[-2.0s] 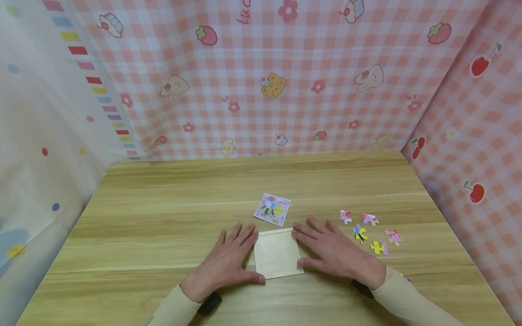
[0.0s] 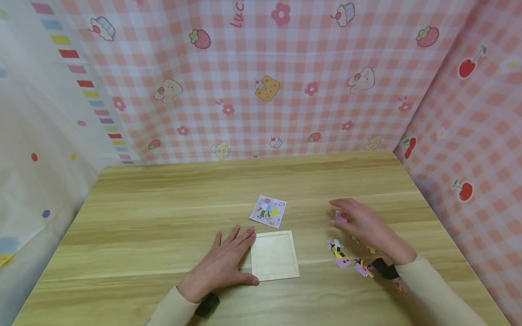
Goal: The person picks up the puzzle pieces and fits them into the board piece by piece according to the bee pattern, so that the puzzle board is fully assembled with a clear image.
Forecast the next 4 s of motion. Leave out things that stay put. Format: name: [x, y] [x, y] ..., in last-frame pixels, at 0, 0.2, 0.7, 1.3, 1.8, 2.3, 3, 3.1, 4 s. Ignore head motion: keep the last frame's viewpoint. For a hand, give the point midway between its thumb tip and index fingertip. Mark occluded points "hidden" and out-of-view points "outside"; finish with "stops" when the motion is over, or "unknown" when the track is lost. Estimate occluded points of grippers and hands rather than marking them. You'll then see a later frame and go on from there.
pink corner puzzle piece with red flower part: [339, 216] [339, 216] [339, 216] [340, 216] [340, 216] [340, 216] [338, 215] [336, 215] [316, 219]
right hand: [326, 210] [329, 209] [333, 210] [334, 212] [333, 214] [335, 211] [333, 209] [332, 210] [313, 214]

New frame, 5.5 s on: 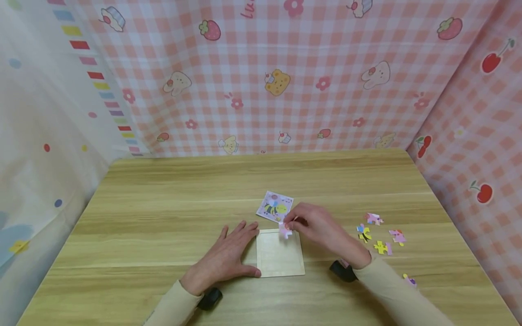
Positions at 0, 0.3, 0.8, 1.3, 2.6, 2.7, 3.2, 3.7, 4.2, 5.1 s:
pink corner puzzle piece with red flower part: [285, 229] [279, 232] [272, 235] [270, 237] stops
right hand: [285, 222] [279, 224] [272, 226] [269, 228] [272, 243] [272, 245] [271, 247] [272, 247] [280, 232] [347, 209]

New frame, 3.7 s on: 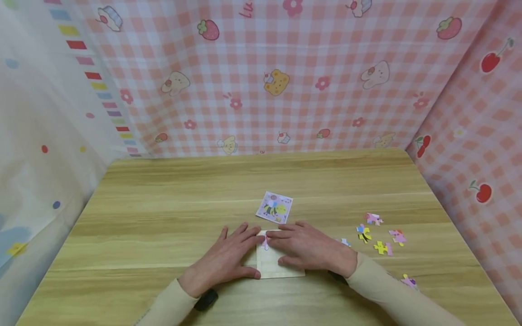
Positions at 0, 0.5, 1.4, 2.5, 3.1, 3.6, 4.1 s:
right hand: [271, 247] [280, 233] [347, 209] [368, 214] [368, 217] [373, 215] [373, 215]

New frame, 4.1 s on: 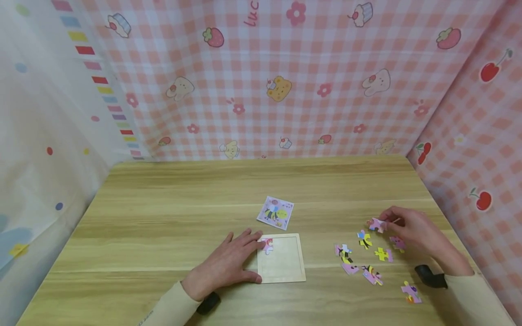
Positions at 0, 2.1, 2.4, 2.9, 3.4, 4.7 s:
pink edge puzzle piece with red tab: [377, 225] [349, 226] [344, 227] [330, 228] [315, 229] [285, 240]
right hand: [374, 222] [348, 221] [342, 221] [329, 223] [314, 224] [285, 232]

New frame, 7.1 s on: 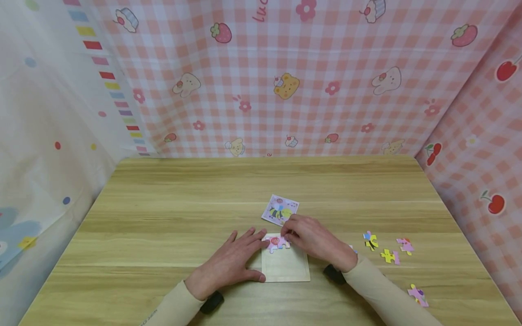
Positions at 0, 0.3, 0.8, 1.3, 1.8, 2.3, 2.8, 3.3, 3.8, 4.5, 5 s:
right hand: [281, 234] [283, 231] [288, 235] [286, 245] [286, 248] [286, 250] [286, 249] [287, 246] [301, 236] [335, 222] [355, 221]

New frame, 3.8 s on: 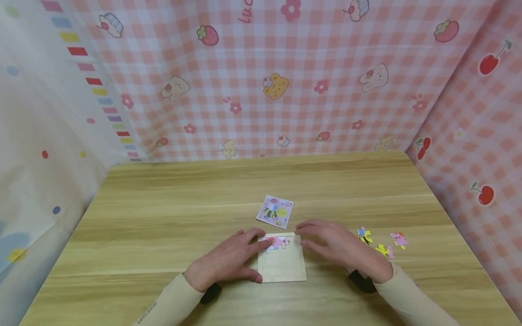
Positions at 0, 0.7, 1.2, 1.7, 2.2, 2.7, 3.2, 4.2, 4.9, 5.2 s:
right hand: [296, 235] [329, 220] [349, 218] [367, 221] [384, 225] [386, 235] [381, 246] [391, 232] stops

